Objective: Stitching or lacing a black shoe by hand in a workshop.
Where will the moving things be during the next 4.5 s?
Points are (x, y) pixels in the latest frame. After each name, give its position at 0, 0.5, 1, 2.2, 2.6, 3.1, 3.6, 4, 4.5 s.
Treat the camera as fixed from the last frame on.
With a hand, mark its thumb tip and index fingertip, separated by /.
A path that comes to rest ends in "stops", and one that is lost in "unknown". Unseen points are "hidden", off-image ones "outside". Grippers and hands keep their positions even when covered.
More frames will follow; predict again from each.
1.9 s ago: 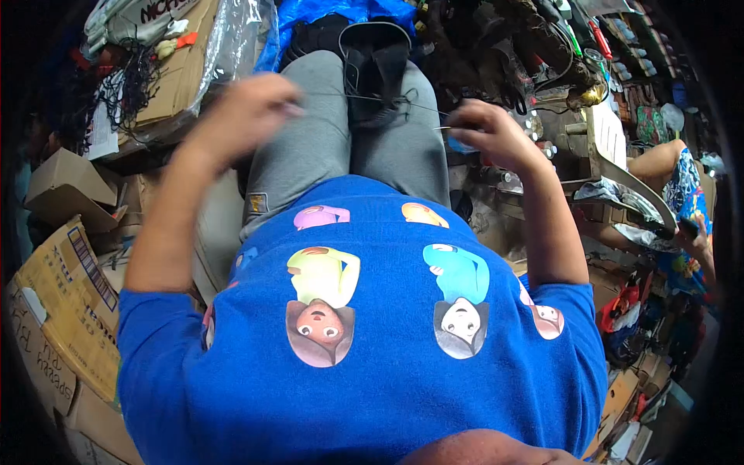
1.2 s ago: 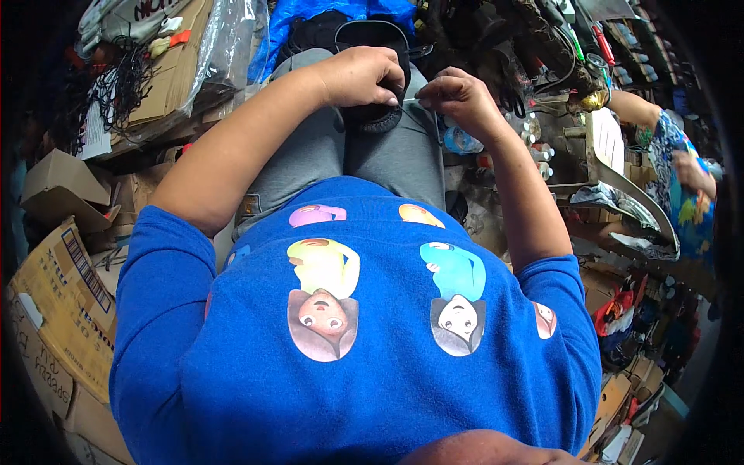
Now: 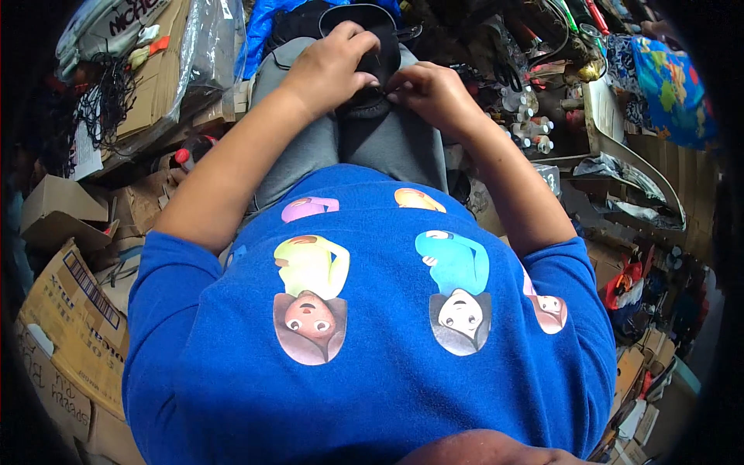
black stitching thread: (386, 91) (400, 94) (373, 87) (397, 100) (406, 111) (406, 113) (405, 111) (400, 116) (319, 81)
metal sewing needle: hidden hidden hidden hidden (408, 93) (405, 96) (397, 94) (393, 100) (383, 101)
left hand: (370, 80)/(380, 55) (273, 12)/(283, 40) (203, 44)/(217, 56) (394, 91)/(395, 71) (384, 86)/(385, 77) (384, 87)/(397, 84) (384, 87)/(397, 83) (372, 98)/(394, 87) (78, 73)/(84, 53)
right hand: (395, 93)/(393, 89) (473, 107)/(466, 107) (517, 115)/(500, 108) (395, 109)/(412, 113) (432, 113)/(427, 103) (426, 106)/(416, 96) (422, 102)/(409, 90) (409, 109)/(401, 99) (411, 120)/(396, 104)

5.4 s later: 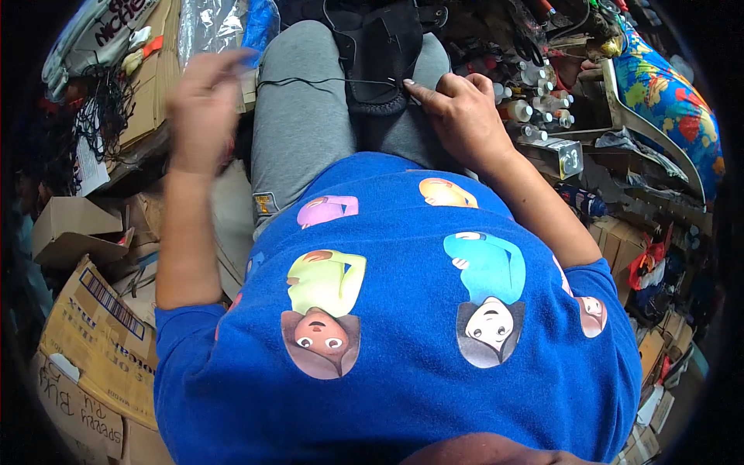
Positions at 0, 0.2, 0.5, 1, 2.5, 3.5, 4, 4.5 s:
black shoe: (380, 52) (380, 52) (381, 53) (382, 53) (379, 43) stops
black stitching thread: (325, 80) (373, 80) (398, 90) (399, 90) (403, 84) (424, 85) (414, 90) (406, 74)
metal sewing needle: hidden (356, 80) (387, 80) (389, 81) (385, 81) (448, 75) (470, 54) (491, 35)
left hand: (238, 77)/(249, 57) (337, 93)/(346, 83) (359, 86)/(376, 78) (355, 86)/(377, 78) (372, 87)/(374, 74) (378, 75)/(380, 69) (366, 79)/(380, 74) (229, 88)/(232, 79)
right hand: (435, 105)/(409, 88) (441, 100)/(414, 84) (440, 79)/(415, 74) (432, 82)/(413, 79) (419, 85)/(409, 71) (450, 84)/(453, 83) (431, 72)/(424, 67) (505, 41)/(498, 45)

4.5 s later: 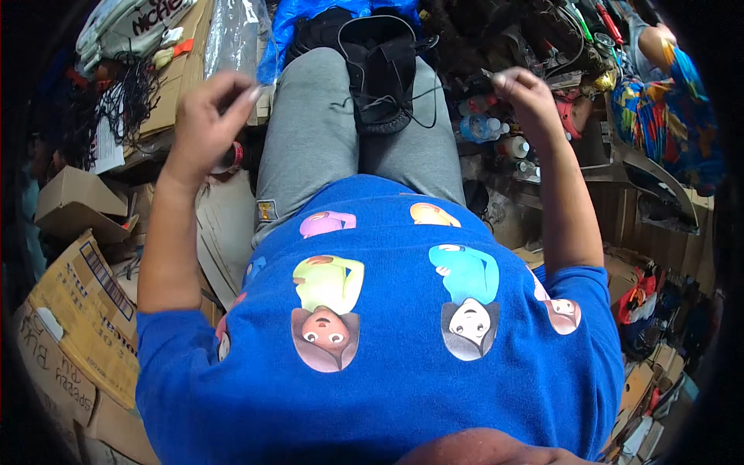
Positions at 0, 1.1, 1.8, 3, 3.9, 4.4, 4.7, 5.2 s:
black shoe: (380, 72) (378, 73) (380, 75) (381, 73) (378, 74) (374, 70) (377, 67) (394, 67)
black stitching thread: (405, 105) (424, 115) (406, 115) (420, 103) (397, 105) (367, 97) stops
metal sewing needle: (486, 73) (415, 98) (407, 109) (371, 107) hidden hidden hidden hidden
left hand: (252, 99)/(255, 92) (394, 95)/(403, 77) (385, 112)/(406, 106) (364, 107)/(368, 95) (252, 97)/(258, 85) (353, 48)/(321, 43) (346, 48)/(323, 40) (359, 52)/(344, 39)
right hand: (498, 79)/(493, 83) (432, 96)/(426, 89) (431, 120)/(417, 116) (475, 113)/(466, 99) (512, 110)/(499, 105) (386, 77)/(400, 57) (388, 93)/(402, 88) (405, 98)/(425, 102)

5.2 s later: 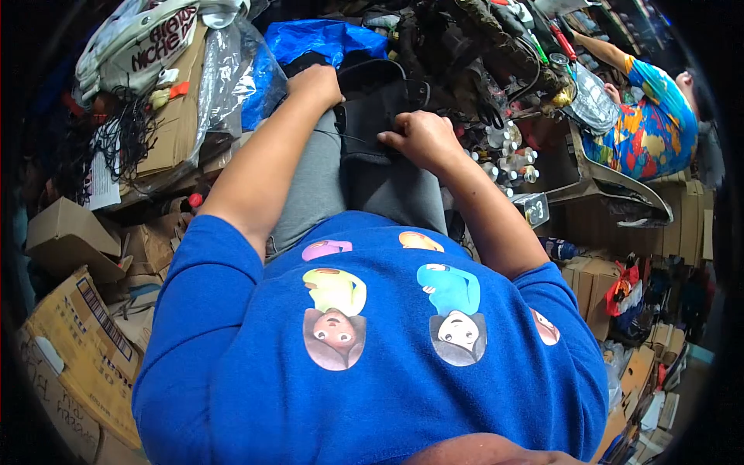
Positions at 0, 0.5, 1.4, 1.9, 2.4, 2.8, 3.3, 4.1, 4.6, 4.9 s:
black stitching thread: (355, 138) (385, 148) (396, 154) (394, 153) (395, 154) (394, 154) (352, 135) (381, 154) (383, 149) (387, 155)
metal sewing needle: hidden hidden hidden hidden hidden hidden (358, 150) (369, 147) stops
metal sewing needle: hidden hidden (398, 143) (392, 141) (395, 145) (392, 147) (377, 146) (383, 149) stops
left hand: (340, 96)/(326, 84) (384, 140)/(386, 125) (378, 135)/(387, 131) (377, 135)/(388, 131) (376, 143)/(394, 134) (375, 144)/(390, 135) (329, 155)/(344, 149) (346, 149)/(358, 142) (357, 138)/(367, 135) (353, 149)/(363, 145)
right hand: (386, 139)/(403, 140) (387, 156)/(398, 157) (420, 153)/(408, 144) (415, 147)/(406, 140) (419, 151)/(404, 144) (410, 155)/(398, 148) (407, 166)/(390, 148) (413, 153)/(393, 146) (404, 149)/(390, 142) (405, 153)/(391, 143)

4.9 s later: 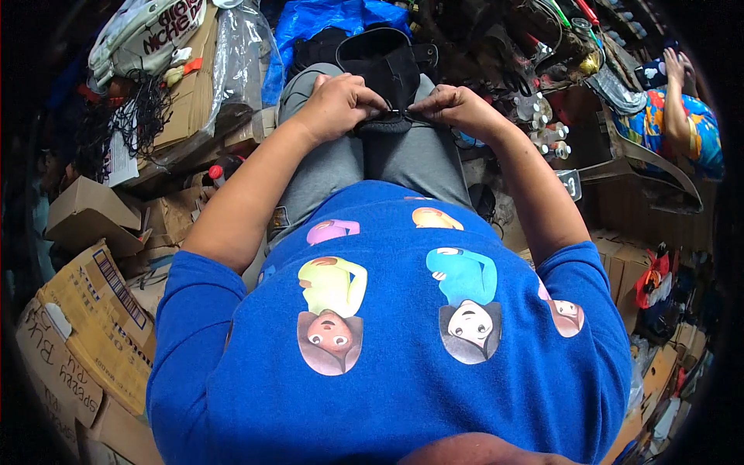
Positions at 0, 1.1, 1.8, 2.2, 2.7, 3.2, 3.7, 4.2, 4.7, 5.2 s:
black shoe: (385, 79) (387, 76) (383, 76) (387, 74) (386, 69) (392, 65) (375, 70) (375, 70) (375, 70) (375, 78)
black stitching thread: (407, 120) (413, 120) (403, 120) (396, 123) (416, 112) (428, 112) (407, 111) (420, 109) (401, 108) (421, 116)
metal sewing needle: (393, 112) hidden (385, 112) hidden hidden hidden hidden hidden hidden (412, 109)
left hand: (371, 115)/(381, 111) (397, 111)/(390, 104) (372, 119)/(374, 111) (387, 123)/(386, 116) (381, 114)/(381, 109) (390, 115)/(392, 108) (325, 121)/(336, 115) (388, 110)/(402, 130) (295, 85)/(299, 60) (400, 108)/(403, 98)
right hand: (426, 119)/(411, 109) (422, 121)/(411, 110) (414, 120)/(405, 108) (406, 122)/(407, 115) (431, 120)/(436, 116) (458, 85)/(459, 79) (454, 112)/(450, 109) (481, 44)/(471, 59) (494, 131)/(488, 121) (430, 113)/(421, 102)

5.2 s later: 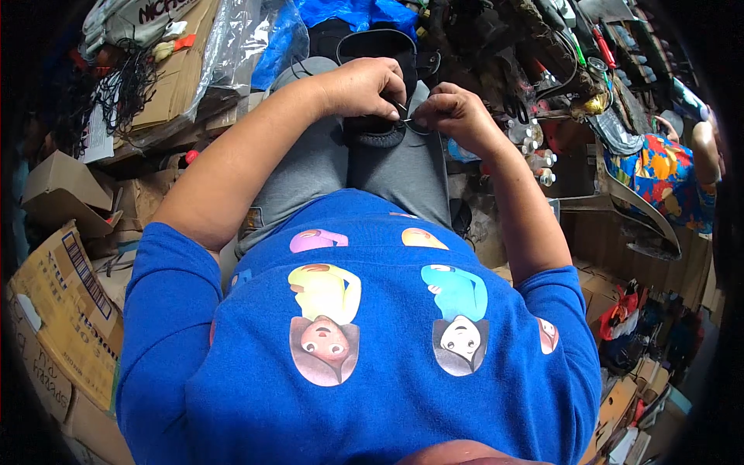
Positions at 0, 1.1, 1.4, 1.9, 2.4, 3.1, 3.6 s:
black stitching thread: (415, 128) (390, 120) (402, 129) (414, 121) (382, 116) (412, 126) (420, 134)
metal sewing needle: (407, 120) (360, 123) (346, 124) hidden hidden hidden hidden
left hand: (395, 118)/(400, 108) (377, 117)/(393, 100) (340, 125)/(353, 104) (350, 44)/(365, 64) (242, 77)/(256, 79) (405, 105)/(412, 82) (401, 101)/(408, 86)
right hand: (425, 126)/(418, 114) (410, 125)/(399, 121) (421, 135)/(419, 134) (459, 145)/(462, 148) (499, 143)/(478, 139) (416, 138)/(426, 134) (437, 133)/(428, 119)

